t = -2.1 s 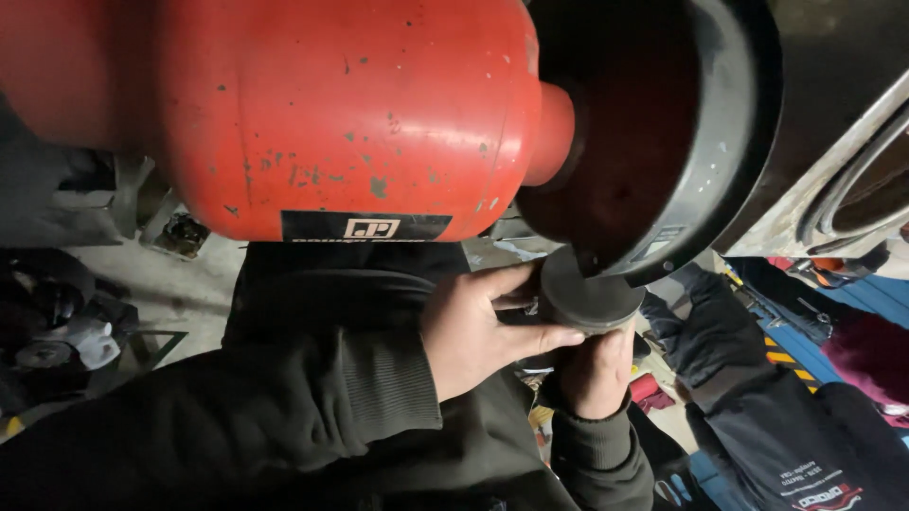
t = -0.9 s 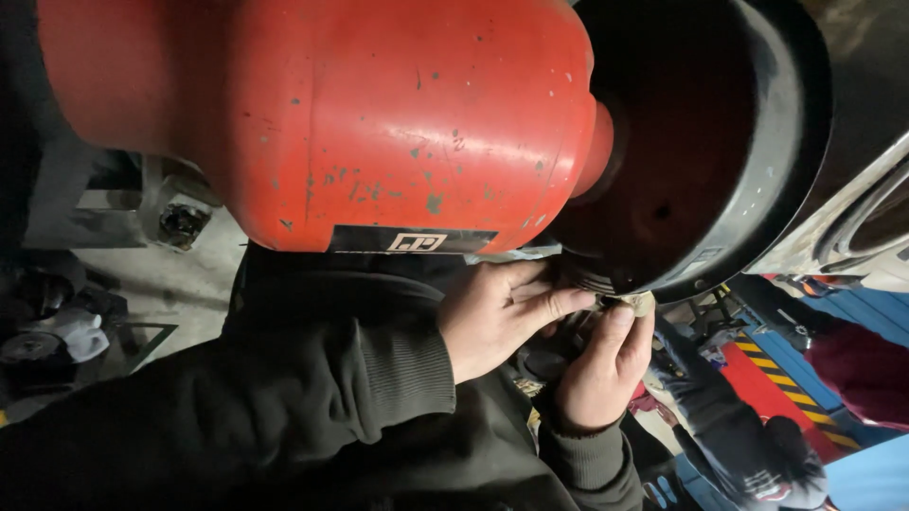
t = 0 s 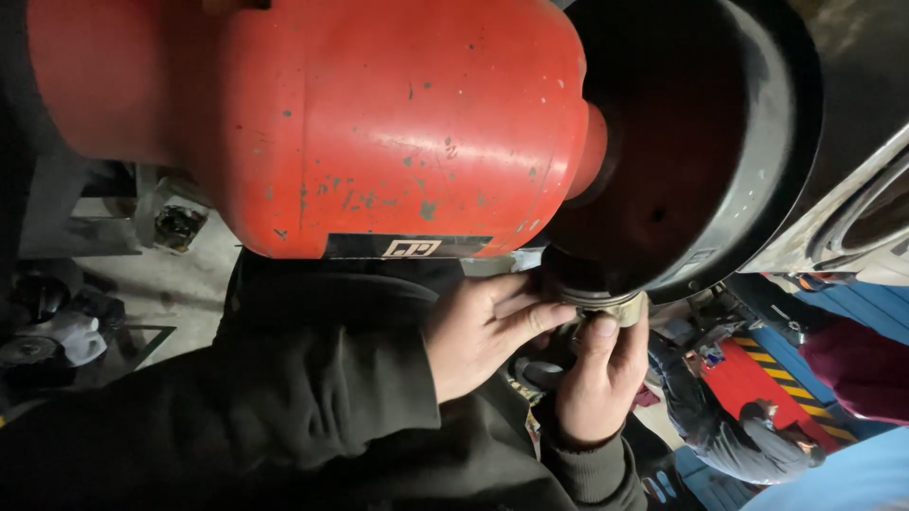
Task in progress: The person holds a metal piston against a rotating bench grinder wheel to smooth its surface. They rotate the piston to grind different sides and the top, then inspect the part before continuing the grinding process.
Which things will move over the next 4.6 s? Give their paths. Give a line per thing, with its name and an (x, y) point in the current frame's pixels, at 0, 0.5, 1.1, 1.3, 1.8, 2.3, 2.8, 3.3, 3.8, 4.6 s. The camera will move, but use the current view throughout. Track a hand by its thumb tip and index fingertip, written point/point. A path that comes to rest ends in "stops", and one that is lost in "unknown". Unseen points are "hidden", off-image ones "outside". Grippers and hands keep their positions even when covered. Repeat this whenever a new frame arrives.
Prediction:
metal piston with connecting rod: (596, 292) (600, 294) (617, 330) (606, 357) (589, 315) (597, 289) stops
left hand: (562, 315)/(574, 297) (571, 313)/(578, 298) (590, 375)/(595, 313) (573, 409)/(595, 317) (554, 355)/(571, 294) (557, 304)/(573, 281) (549, 300)/(562, 276) (549, 288)/(563, 271) (552, 284)/(563, 269) (592, 318)/(582, 269)
right hand: (608, 315)/(601, 287) (613, 314)/(605, 289) (614, 356)/(645, 318) (572, 386)/(631, 332) (571, 348)/(629, 306) (583, 315)/(636, 277) (576, 315)/(633, 272) (578, 307)/(623, 268) (573, 306)/(637, 278) (621, 337)/(590, 280)

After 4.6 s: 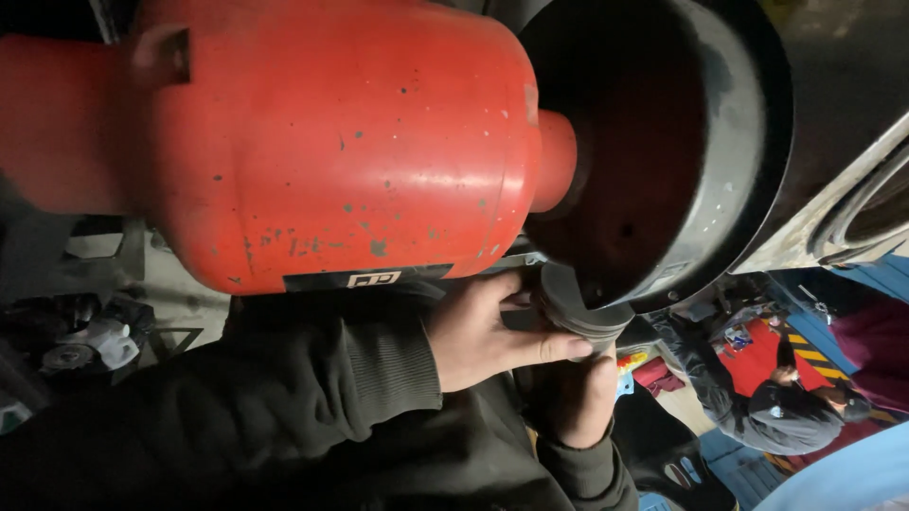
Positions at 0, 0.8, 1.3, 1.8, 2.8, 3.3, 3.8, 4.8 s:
metal piston with connecting rod: (585, 312) (588, 314) (587, 309) (582, 310) (548, 312) (569, 310) (579, 307) (566, 321)
left hand: (574, 358)/(570, 301) (556, 330)/(567, 298) (548, 313)/(566, 282) (539, 307)/(556, 261) (503, 314)/(526, 266) (524, 308)/(548, 271) (539, 302)/(563, 271) (517, 344)/(540, 322)
right hand: (614, 365)/(586, 302) (588, 352)/(603, 288) (570, 340)/(618, 298) (549, 334)/(625, 300) (525, 348)/(608, 291) (548, 334)/(637, 280) (562, 327)/(643, 280) (538, 362)/(624, 304)

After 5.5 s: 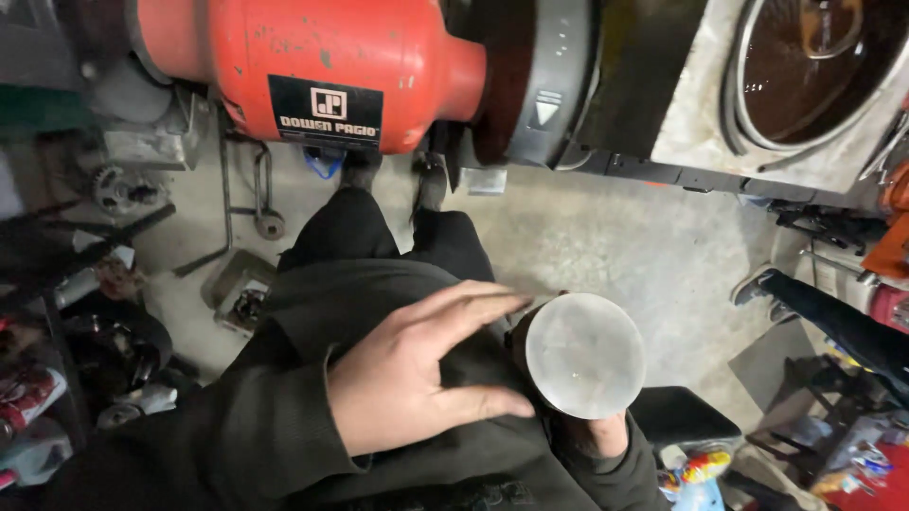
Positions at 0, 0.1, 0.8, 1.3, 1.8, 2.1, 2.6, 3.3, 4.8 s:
metal piston with connecting rod: (584, 356) (590, 361) (553, 245) (529, 186) (521, 185) (526, 190) (517, 193) (527, 178) (543, 270)
left hand: (520, 409)/(522, 299) (561, 445)/(572, 312) (481, 266)/(481, 211) outside outside outside outside outside outside
right hand: (553, 398)/(585, 324) (564, 403)/(596, 322) (521, 288)/(588, 215) (497, 212)/(577, 154) (489, 213)/(563, 157) (495, 218)/(562, 157) (482, 218)/(548, 156) (498, 201)/(555, 142) (525, 263)/(553, 218)

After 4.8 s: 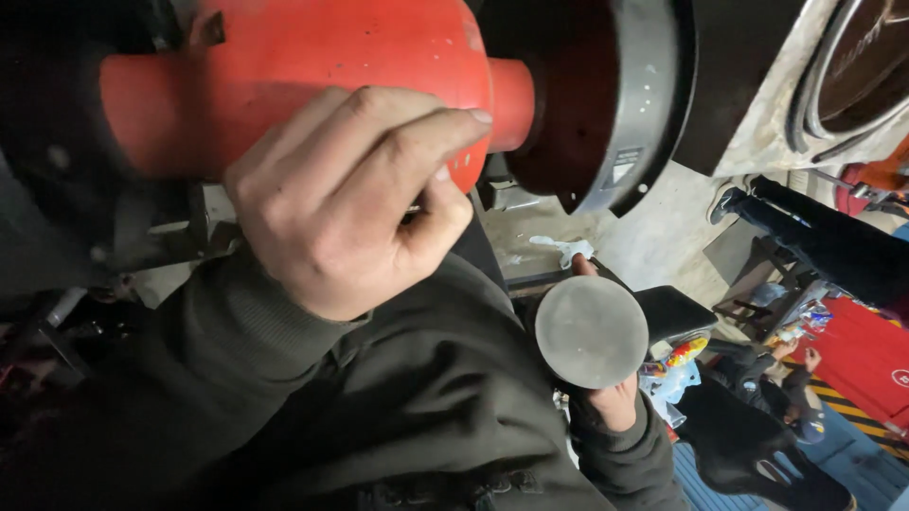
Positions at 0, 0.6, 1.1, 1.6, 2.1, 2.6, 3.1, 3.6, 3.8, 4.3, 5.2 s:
metal piston with connecting rod: (591, 332) (579, 292) (563, 251) (607, 242) (592, 241) (593, 244) (587, 236) (565, 262) (557, 329) (573, 365) (569, 301)
left hand: (402, 158)/(453, 121) (436, 106)/(473, 55) (392, 99)/(398, 51) (350, 134)/(344, 109) (361, 135)/(350, 107) (434, 113)/(402, 32) (422, 123)/(392, 38) (368, 118)/(366, 22) (363, 123)/(382, 17) (419, 148)/(503, 73) (599, 362)/(589, 265)
right hand: (576, 334)/(592, 267) (559, 341)/(601, 253) (547, 287)/(591, 231) (549, 272)/(612, 200) (545, 274)/(597, 203) (540, 256)/(605, 189) (556, 251)/(619, 199) (536, 315)/(601, 238) (533, 353)/(575, 270) (552, 371)/(559, 306) (587, 348)/(559, 288)

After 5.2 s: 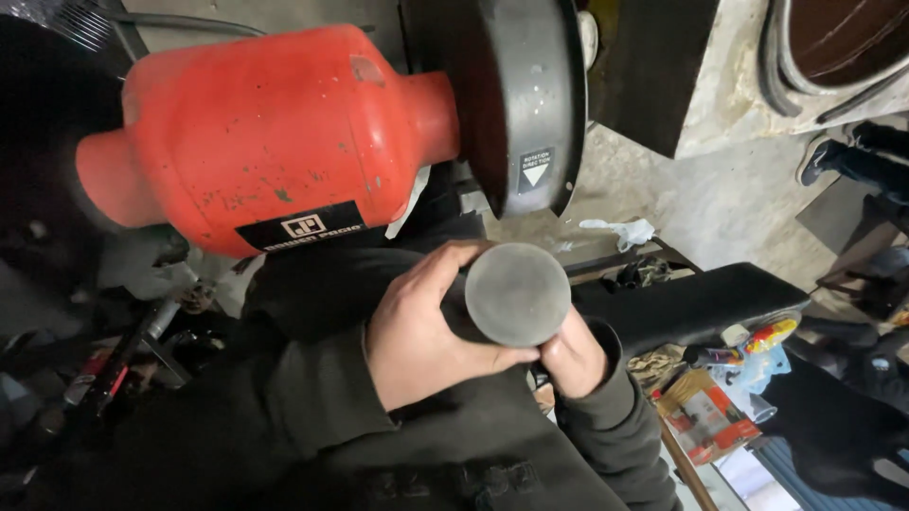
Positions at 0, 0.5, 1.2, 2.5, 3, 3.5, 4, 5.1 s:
metal piston with connecting rod: (517, 295) (510, 236) (489, 220) (507, 212) (489, 220) (499, 219) (514, 209) (531, 236)
left hand: (532, 360)/(507, 255) (502, 273)/(499, 230) (470, 239)/(485, 226) (481, 213)/(494, 202) (450, 244)/(463, 231) (467, 224)/(485, 223) (494, 209)/(500, 205) (491, 266)/(481, 244)
right hand: (551, 343)/(529, 281) (571, 233)/(516, 251) (544, 216)/(511, 249) (573, 179)/(531, 214) (557, 211)/(517, 246) (560, 204)/(532, 242) (582, 173)/(537, 191) (596, 244)/(553, 220)

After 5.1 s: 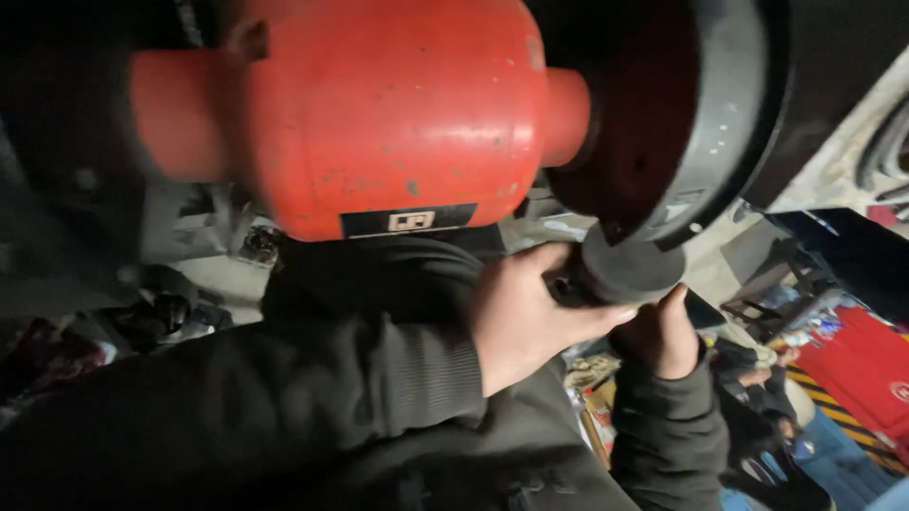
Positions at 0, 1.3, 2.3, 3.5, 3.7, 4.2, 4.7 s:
metal piston with connecting rod: (631, 268) (592, 260) (596, 252) (616, 248) (618, 245) (613, 245) (611, 241)
left hand: (623, 307)/(594, 273) (579, 305)/(588, 251) (581, 291)/(592, 244) (559, 305)/(554, 272) (537, 338)/(541, 304) (530, 338)/(535, 316) (533, 339)/(536, 316)
right hand: (687, 286)/(623, 244) (610, 306)/(600, 274) (613, 290)/(596, 280) (610, 262)/(608, 247) (606, 266)/(604, 261) (602, 263)/(610, 242) (598, 254)/(611, 235)

